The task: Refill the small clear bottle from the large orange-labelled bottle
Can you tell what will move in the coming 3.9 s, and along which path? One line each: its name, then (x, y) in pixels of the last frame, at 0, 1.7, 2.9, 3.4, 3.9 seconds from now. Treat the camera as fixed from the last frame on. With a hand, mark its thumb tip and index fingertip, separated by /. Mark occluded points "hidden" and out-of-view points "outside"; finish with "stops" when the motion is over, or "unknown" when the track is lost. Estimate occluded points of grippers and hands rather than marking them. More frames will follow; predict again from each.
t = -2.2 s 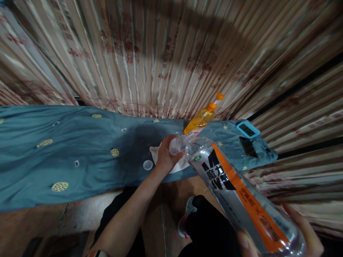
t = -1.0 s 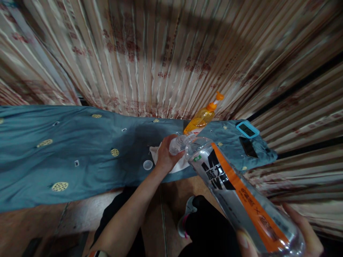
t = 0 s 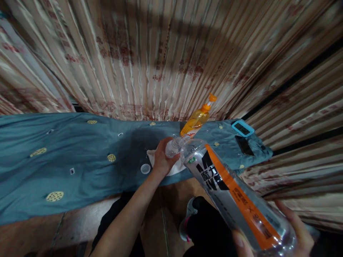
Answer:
large clear bottle with orange label: (230, 195) (232, 185) hidden (229, 195) (228, 192)
right hand: (231, 226)/(286, 209) (237, 218)/(278, 192) unknown

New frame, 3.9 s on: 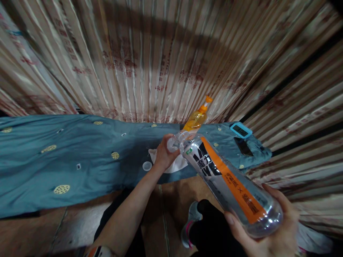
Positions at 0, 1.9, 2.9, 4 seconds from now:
left hand: (180, 149)/(174, 138) (182, 142)/(176, 137) stops

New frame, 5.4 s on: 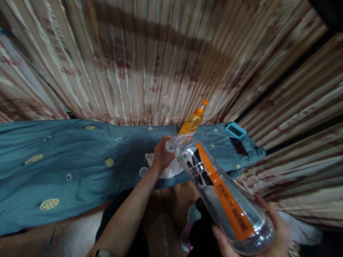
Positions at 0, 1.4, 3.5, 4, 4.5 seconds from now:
right hand: (215, 225)/(263, 200) (215, 221)/(255, 198) unknown

